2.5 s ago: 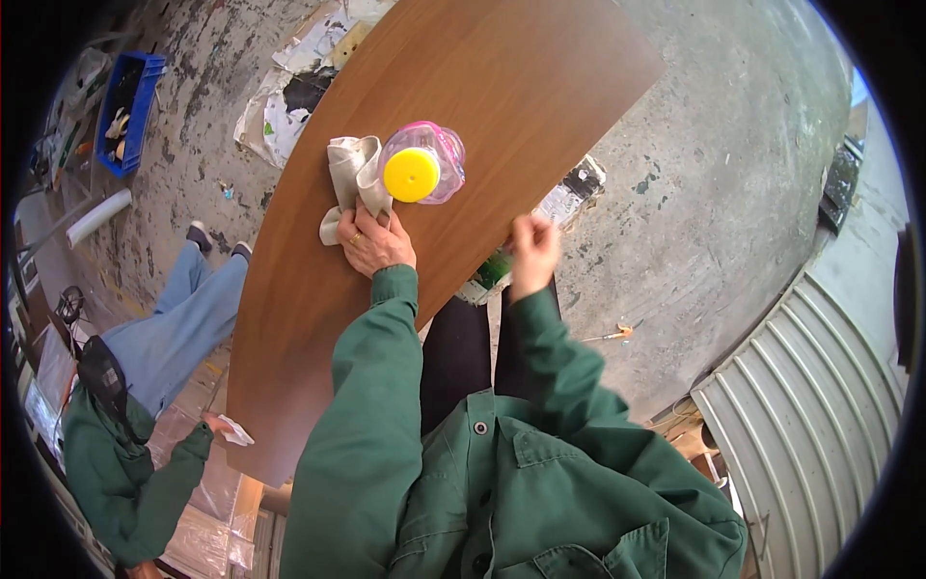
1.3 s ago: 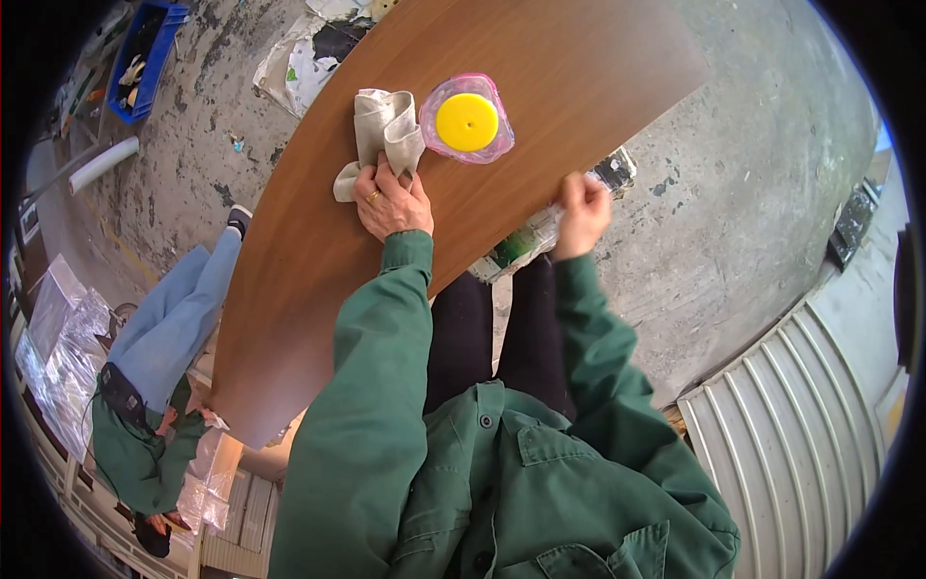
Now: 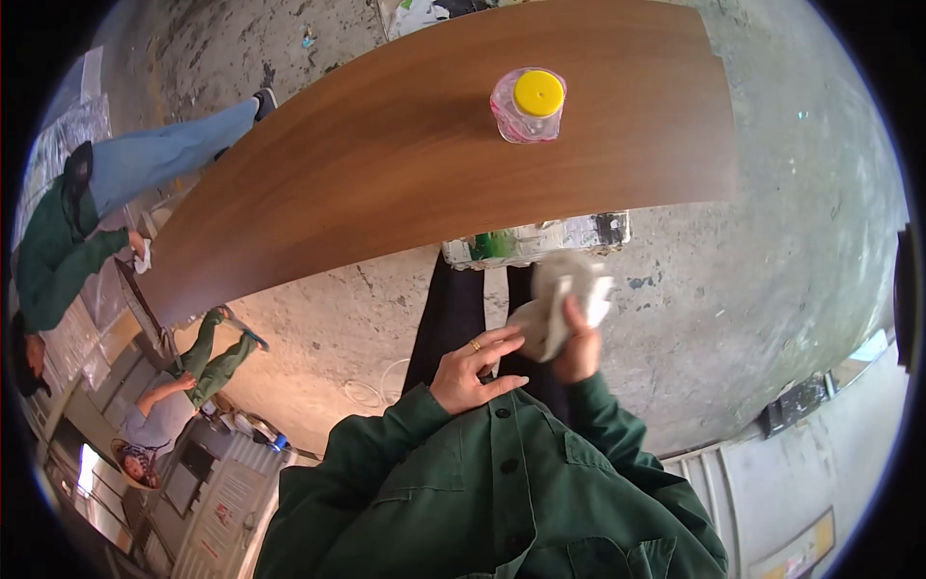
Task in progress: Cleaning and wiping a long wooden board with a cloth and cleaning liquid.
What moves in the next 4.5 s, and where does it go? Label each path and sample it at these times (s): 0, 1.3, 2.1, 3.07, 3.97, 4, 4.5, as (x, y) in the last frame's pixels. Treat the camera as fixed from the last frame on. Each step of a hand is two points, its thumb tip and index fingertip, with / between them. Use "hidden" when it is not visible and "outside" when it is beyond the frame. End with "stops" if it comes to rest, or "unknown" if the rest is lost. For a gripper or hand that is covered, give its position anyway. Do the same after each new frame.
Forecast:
off-white wiping cloth: (561, 300) (462, 210) (308, 316) (291, 275) (314, 274) (323, 273) (265, 337)
left hand: (518, 375)/(516, 342) (381, 377)/(396, 375) (374, 415)/(388, 412) (303, 392)/(317, 391) (267, 386)/(279, 384) (266, 384)/(278, 383) (253, 362)/(244, 341)
right hand: (574, 296)/(567, 284) (437, 216)/(468, 197) (319, 328)/(312, 311) (290, 292)/(285, 266) (323, 290)/(310, 267) (329, 288)/(317, 265) (264, 335)/(266, 331)

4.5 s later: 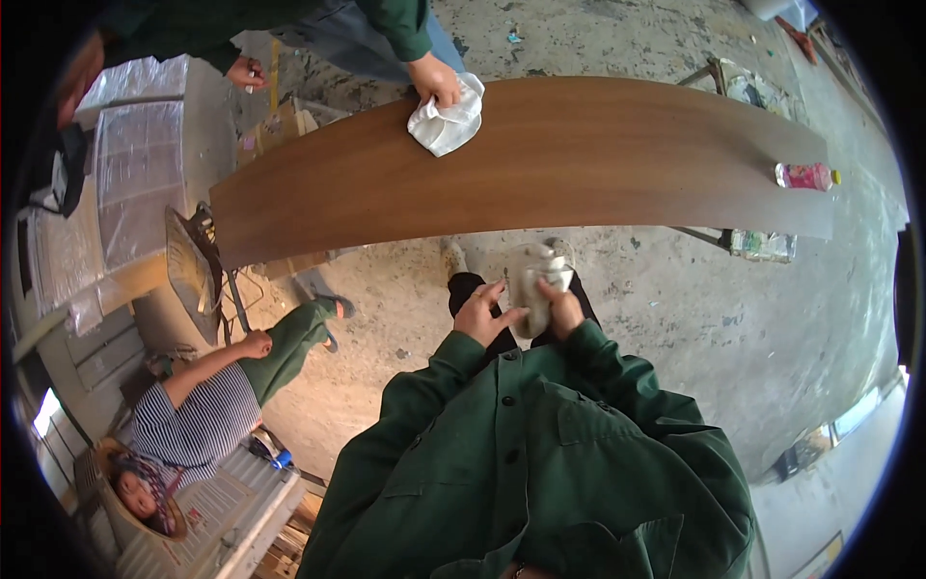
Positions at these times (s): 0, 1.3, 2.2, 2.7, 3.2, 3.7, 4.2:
off-white wiping cloth: (537, 284) (526, 156) stops
small metal scraper blade: (506, 279) (568, 240) hidden hidden hidden (625, 241) hidden
left hand: (518, 311)/(504, 282) (502, 173)/(504, 163) (505, 179)/(506, 165) (503, 173)/(503, 164) (504, 172)/(504, 164) (506, 172)/(506, 165) (512, 173)/(511, 167)
right hand: (546, 279)/(536, 277) (587, 230)/(583, 235) (532, 235)/(531, 239) (496, 235)/(504, 236) (616, 233)/(616, 235) (647, 234)/(644, 238) (675, 235)/(675, 242)

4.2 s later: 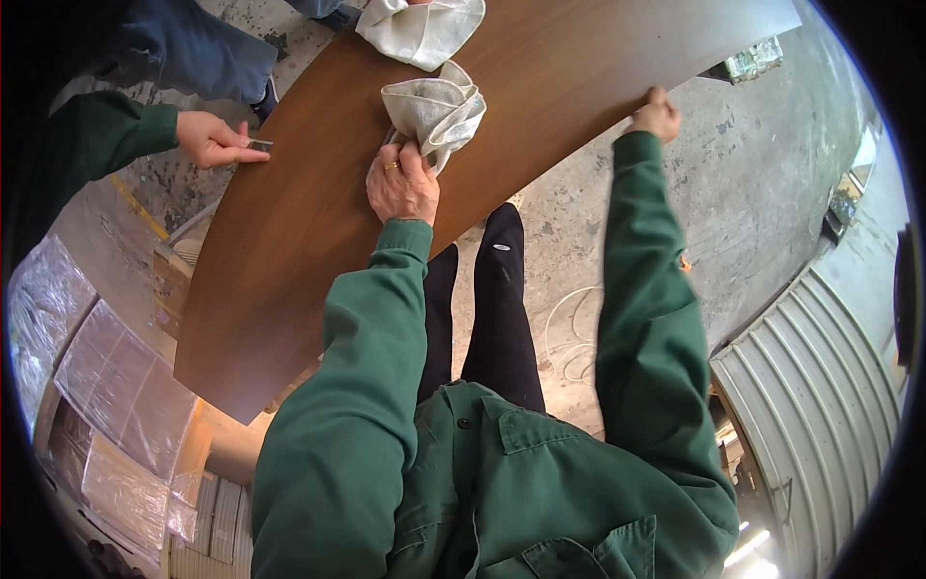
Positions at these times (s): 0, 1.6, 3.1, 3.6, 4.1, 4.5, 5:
off-white wiping cloth: (434, 114) (429, 375) (414, 395) (410, 373) (433, 387) (451, 367) (447, 358)
left hand: (427, 148)/(421, 143) (432, 395)/(433, 396) (412, 398)/(420, 399) (425, 401)/(418, 396) (429, 390)/(435, 391) (455, 379)/(456, 378) (453, 367)/(455, 367)
right hand: (662, 93)/(664, 100) (536, 193)/(545, 155) (343, 392)/(325, 388) (350, 432)/(339, 418) (367, 400)/(341, 383) (475, 289)/(456, 274) (564, 221)/(560, 201)

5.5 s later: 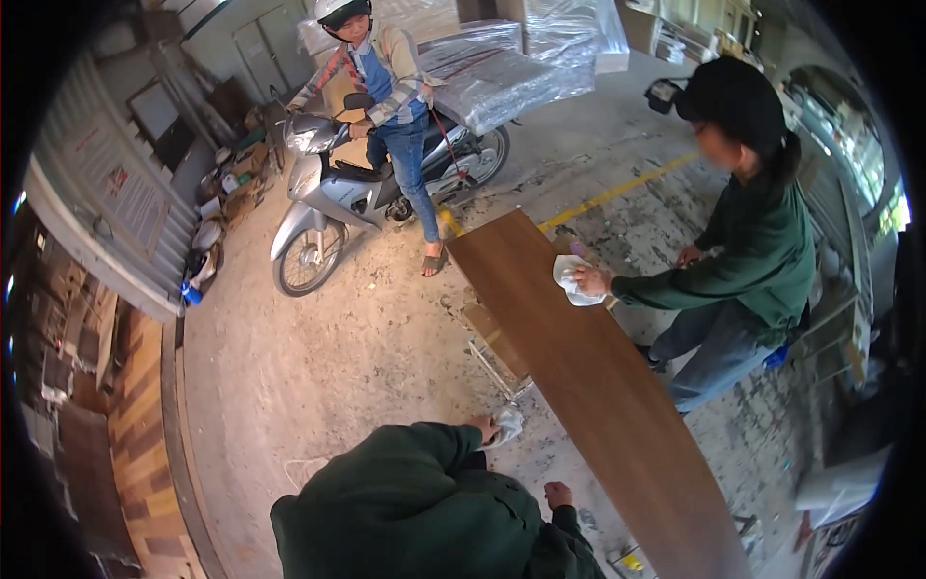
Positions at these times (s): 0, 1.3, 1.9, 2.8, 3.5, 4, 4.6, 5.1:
off-white wiping cloth: (505, 424) (663, 324) (656, 362) (623, 489) (604, 578) outside outside hidden
small metal scraper blade: hidden hidden hidden (644, 473) (637, 561) outside outside hidden
left hand: (500, 428)/(493, 427) (633, 342)/(636, 333) (622, 347)/(632, 339) (633, 477)/(642, 481) (608, 569)/(620, 570) outside outside unknown
right hand: (545, 484)/(546, 485) (632, 460)/(635, 452) (607, 430)/(603, 442) (630, 503)/(622, 495) (604, 570)/(612, 570) outside outside unknown

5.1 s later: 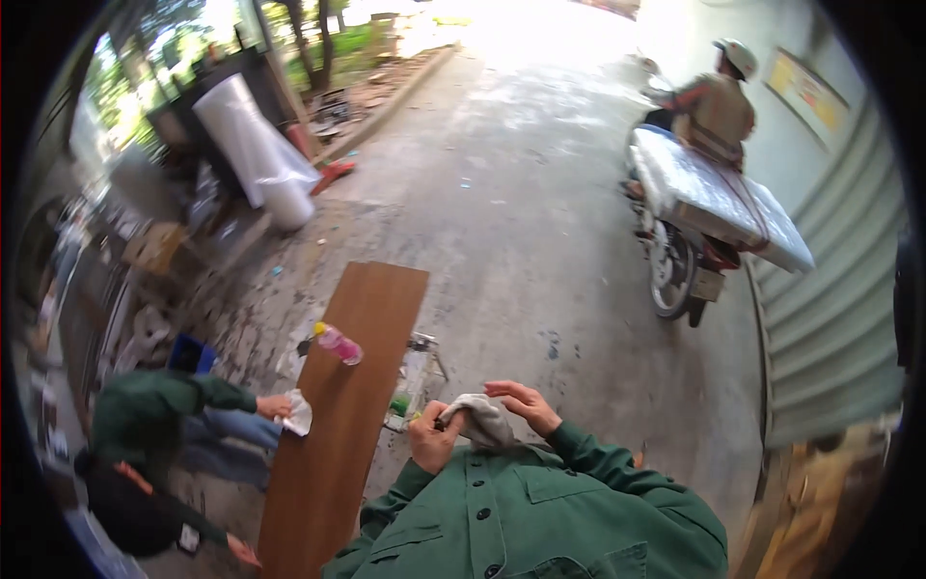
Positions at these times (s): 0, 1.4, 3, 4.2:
off-white wiping cloth: (480, 417) (505, 420) (368, 439) (437, 298)
pink bottle with yellow cap: (339, 345) (339, 345) (339, 345) (333, 315)
small metal scraper blade: (438, 424) (450, 403) hidden hidden
left hand: (462, 413)/(452, 416) (463, 395)/(455, 389) (426, 489)/(430, 496) (345, 328)/(335, 333)
right hand: (503, 406)/(491, 386) (524, 427)/(522, 428) (363, 428)/(369, 434) (429, 292)/(434, 299)

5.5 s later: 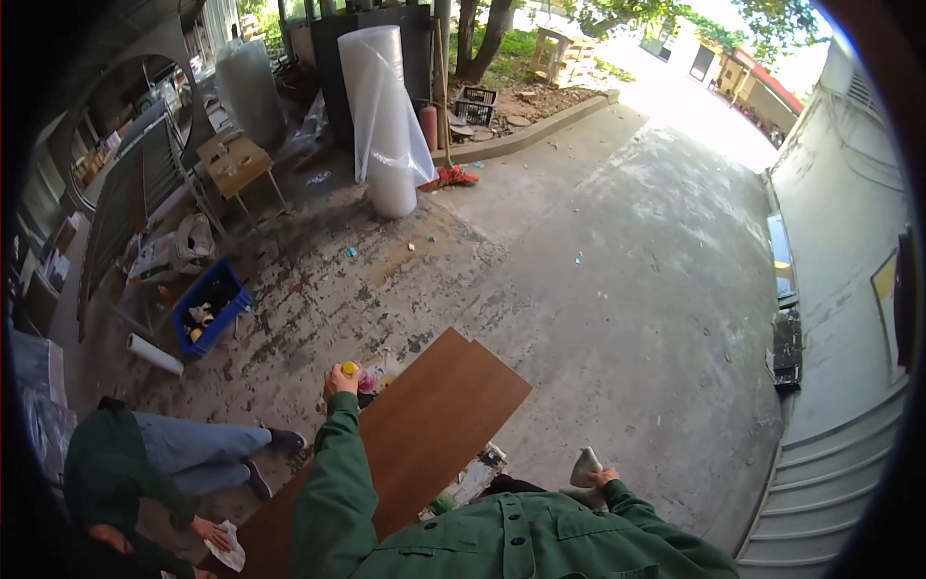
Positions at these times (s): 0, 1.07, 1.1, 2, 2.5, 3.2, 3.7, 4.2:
off-white wiping cloth: (586, 475) (572, 388) (591, 382) (561, 351) (511, 347) (517, 365) hidden hidden
left hand: (357, 371)/(341, 368) (439, 520)/(448, 531) (438, 517)/(449, 529) (472, 578)/(481, 578) (531, 497)/(536, 501) (553, 507)/(560, 511) (534, 513)/(542, 517) (527, 562)/(533, 557)
right hand: (587, 475)/(593, 476) (585, 399)/(593, 396) (591, 392)/(598, 389) (554, 341)/(555, 339) (509, 347)/(509, 347) (515, 352)/(517, 349) (515, 359)/(516, 357) (441, 430)/(438, 425)

